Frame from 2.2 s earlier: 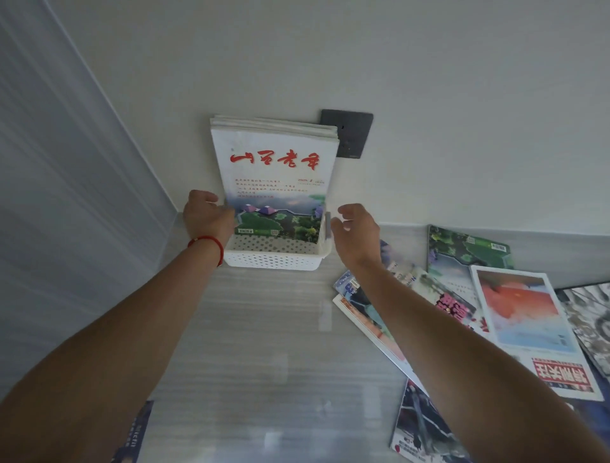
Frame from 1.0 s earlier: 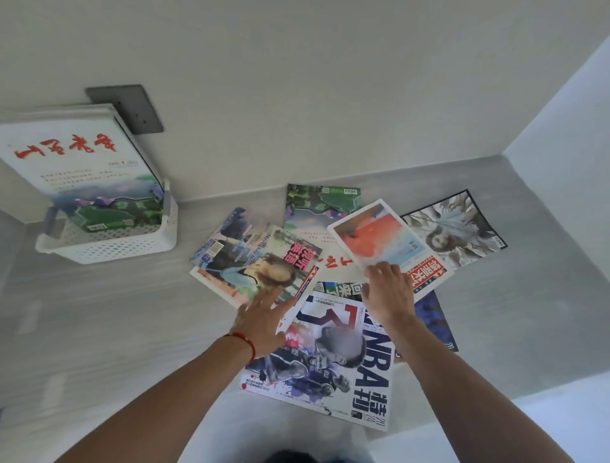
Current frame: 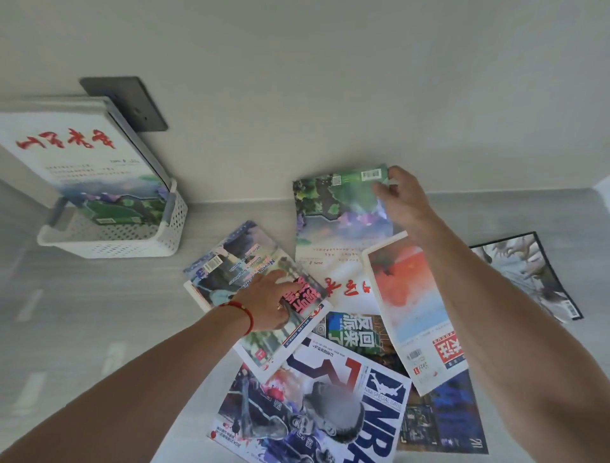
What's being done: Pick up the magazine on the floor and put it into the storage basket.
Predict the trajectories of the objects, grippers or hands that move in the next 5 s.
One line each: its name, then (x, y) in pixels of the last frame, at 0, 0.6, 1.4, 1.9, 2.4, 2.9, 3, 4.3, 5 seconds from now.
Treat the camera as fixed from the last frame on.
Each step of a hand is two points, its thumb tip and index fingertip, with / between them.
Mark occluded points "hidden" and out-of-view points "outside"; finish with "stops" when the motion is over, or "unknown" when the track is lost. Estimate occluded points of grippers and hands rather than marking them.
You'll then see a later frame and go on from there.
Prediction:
white magazine with green lotus cover: (341, 241) (238, 243) (69, 227) (62, 169) (96, 176) (84, 177) stops
NBA magazine with green court cover: (405, 372) (405, 372) (405, 372) (405, 372) (405, 372) (405, 372) (405, 372) (405, 372) (377, 393)
white NBA magazine with large 3: (315, 406) (315, 406) (315, 406) (315, 406) (315, 406) (315, 406) (315, 406) (337, 443) (236, 367)
magazine with woman and pink title: (257, 294) (261, 300) (261, 300) (261, 300) (261, 300) (261, 300) (264, 288) (257, 263) (257, 263)
left hand: (283, 310)/(299, 285) (178, 230)/(184, 223) (15, 233)/(30, 226) outside/(9, 175) (50, 186)/(56, 189) (39, 197)/(26, 185) (34, 215)/(20, 195) (256, 456)/(248, 451) (173, 324)/(171, 316)
right hand: (376, 185)/(378, 185) (294, 203)/(324, 185) (104, 224)/(78, 196) (104, 161)/(116, 155) (142, 171)/(153, 175) (147, 254)/(154, 225) (167, 287)/(173, 259) (370, 424)/(390, 379) (336, 379)/(348, 300)

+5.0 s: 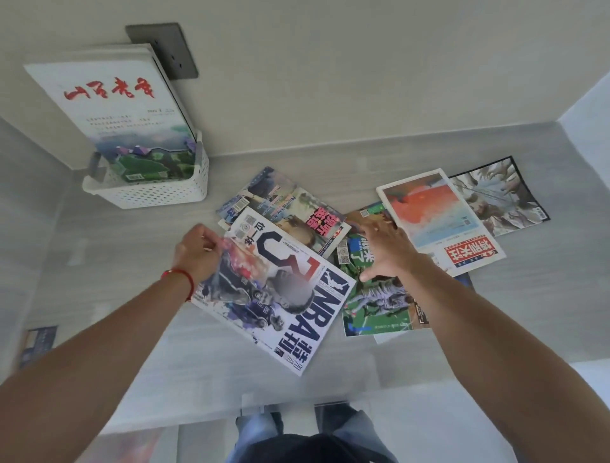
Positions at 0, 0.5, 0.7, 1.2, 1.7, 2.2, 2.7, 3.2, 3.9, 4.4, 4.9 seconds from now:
NBA magazine with green court cover: (396, 282) (374, 277) (332, 274) (241, 237) (159, 192) (99, 106) (132, 117) (139, 128) (131, 127) stops
white magazine with autumn forest cover: (391, 337) (391, 337) (391, 337) (391, 337) (391, 337) (391, 337) (391, 337) (391, 337) (391, 337) (391, 337) (396, 264)
white NBA magazine with large 3: (272, 289) (266, 270) (279, 277) (279, 277) (279, 277) (279, 277) (279, 277) (279, 277) (279, 277) (271, 294) (274, 256)
left hand: (222, 247)/(220, 239) (211, 295)/(207, 291) (289, 271)/(283, 239) (218, 266)/(218, 264) (108, 223)/(109, 215) (48, 134)/(56, 146) (80, 141)/(91, 152) (89, 144)/(93, 148) (181, 228)/(187, 219) (237, 268)/(238, 247) (271, 219)/(285, 195)
right hand: (360, 282)/(363, 221) (359, 251)/(357, 220) (307, 246)/(308, 220) (284, 245)/(302, 260) (179, 183)/(183, 156) (139, 99)/(147, 100) (169, 115)/(174, 120) (174, 116)/(180, 122) (295, 207)/(292, 214) (314, 274)/(328, 261) (347, 282)/(367, 255)

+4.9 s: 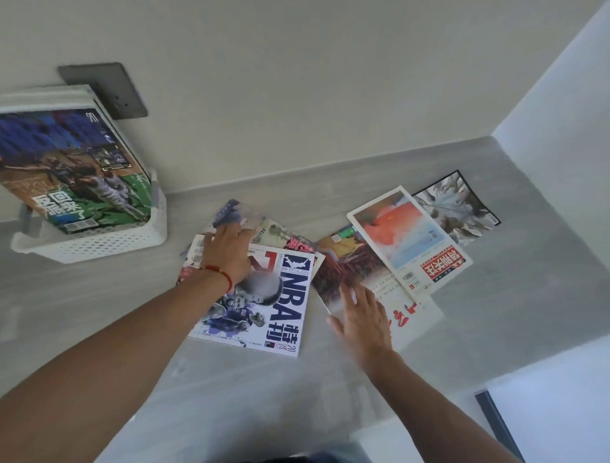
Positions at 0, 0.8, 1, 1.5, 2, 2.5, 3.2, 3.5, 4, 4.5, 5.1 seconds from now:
white magazine with autumn forest cover: (374, 286) (420, 350) (428, 358) (455, 391) (347, 308) (140, 263) (73, 177) (86, 177) (89, 175) (60, 178) (60, 178)
white NBA magazine with large 3: (250, 294) (237, 295) (237, 295) (237, 295) (237, 295) (237, 295) (237, 295) (237, 295) (237, 295) (243, 302) (273, 358)
left hand: (243, 256)/(254, 229) (394, 335)/(400, 303) (409, 346)/(404, 317) (399, 384)/(402, 335) (291, 287)/(297, 277) (64, 281)/(67, 268) (9, 203)/(5, 197) (26, 201)/(21, 195) (15, 195)/(2, 198) (212, 308)/(214, 283) (257, 345)/(241, 309)
right hand: (329, 313)/(346, 281) (417, 377)/(427, 369) (445, 386)/(494, 392) (513, 411)/(527, 410) (398, 299)/(403, 290) (183, 232)/(169, 225) (119, 167)/(114, 167) (127, 164)/(123, 163) (151, 182)/(148, 180) (248, 336)/(249, 271) (314, 347)/(327, 282)

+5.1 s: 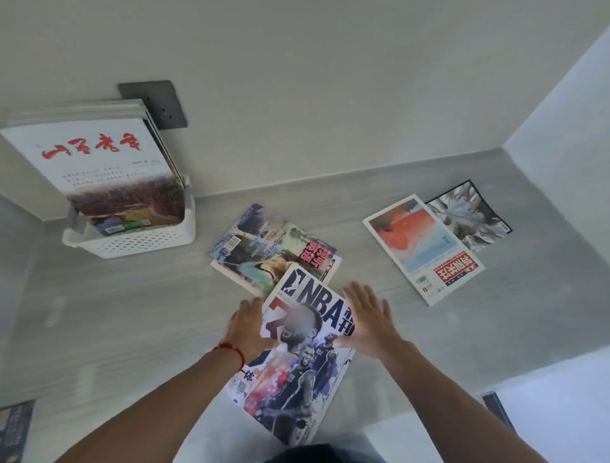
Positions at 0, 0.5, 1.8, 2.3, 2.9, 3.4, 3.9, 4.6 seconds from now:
white NBA magazine with large 3: (294, 351) (235, 309) (95, 177) (114, 178) (117, 131) stops
magazine with woman and pink title: (272, 253) (272, 253) (272, 253) (272, 253) (285, 281) (291, 330) (273, 299) (101, 157)
left hand: (279, 339)/(263, 305) (212, 306)/(211, 276) (58, 192)/(57, 190) (68, 188)/(56, 195) (184, 287)/(189, 263) (257, 324)/(249, 290) (229, 305)/(234, 285) (36, 189)/(28, 194)
right hand: (333, 343)/(344, 282) (289, 299)/(299, 268) (149, 163)/(142, 160) (178, 171)/(173, 157) (270, 307)/(277, 253) (311, 317)/(301, 288) (297, 289)/(327, 272) (146, 155)/(141, 151)

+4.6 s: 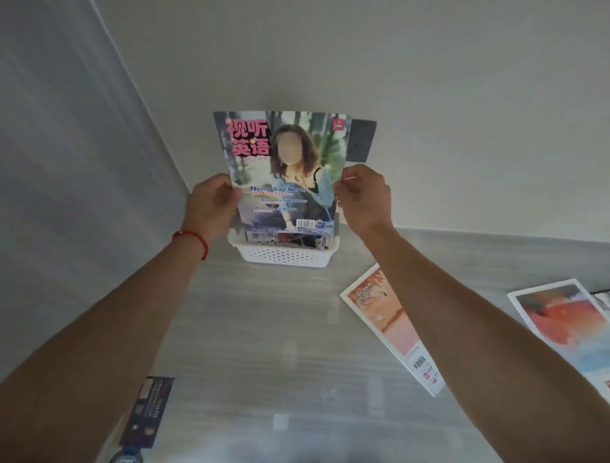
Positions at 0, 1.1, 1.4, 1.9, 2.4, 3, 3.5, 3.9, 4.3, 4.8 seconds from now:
magazine with woman and pink title: (284, 174) (279, 201) (279, 201) (279, 201) (279, 201) (279, 201) (279, 201) hidden hidden hidden
Special Focus magazine with orange field cover: (400, 325) (400, 325) (410, 325) (411, 392) (372, 313) (275, 166) (282, 200) (280, 202) (276, 205) (276, 205)
Special Focus magazine with red and blue cover: (569, 329) (569, 329) (569, 329) (569, 329) (569, 329) (569, 329) (569, 329) (569, 329) (569, 329) (580, 344)
left hand: (240, 194)/(239, 199) (236, 225)/(236, 217) (305, 308)/(308, 288) (364, 375)/(357, 344) (329, 312)/(336, 304) (238, 197)/(237, 192) (239, 212)/(241, 215) (239, 212)/(240, 213) (253, 241)/(251, 228) (443, 331)/(454, 318)
right hand: (340, 185)/(338, 181) (381, 245)/(380, 237) (402, 338)/(418, 293) (425, 383)/(450, 343) (400, 322)/(410, 308) (331, 171)/(332, 175) (324, 205)/(320, 207) (325, 205)/(321, 201) (366, 246)/(365, 235) (558, 362)/(575, 345)

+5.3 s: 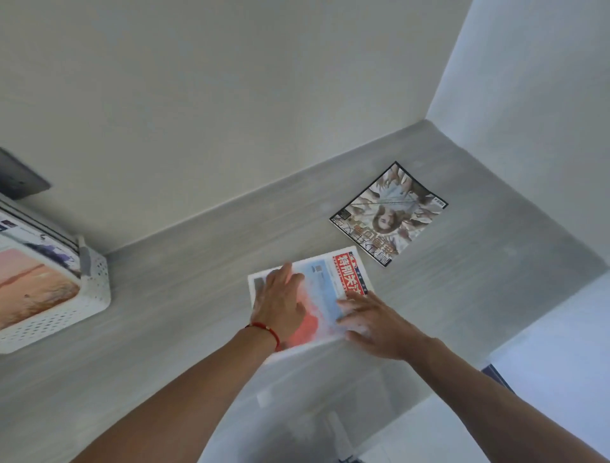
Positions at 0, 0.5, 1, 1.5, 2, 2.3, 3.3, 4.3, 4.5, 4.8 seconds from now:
Special Focus magazine with red and blue cover: (313, 300) (311, 324) (161, 305) outside outside outside outside stops
black-bordered magazine with woman and hands: (389, 213) (389, 213) (389, 213) (389, 213) (389, 213) (389, 213) (394, 210) (266, 361) (240, 363) (152, 351)
left hand: (299, 304)/(301, 276) (271, 327)/(275, 314) (105, 354)/(94, 328) outside outside outside (250, 315)/(250, 294) (214, 373)/(211, 373) (183, 376)/(178, 371) (57, 376)/(51, 373)
right hand: (347, 332)/(340, 324) (340, 323)/(346, 280) (194, 300)/(194, 292) outside (38, 258)/(37, 256) (38, 258)/(36, 255) (362, 265)/(374, 243) (260, 323)/(270, 311) (236, 326)/(238, 320) (156, 344)/(157, 349)

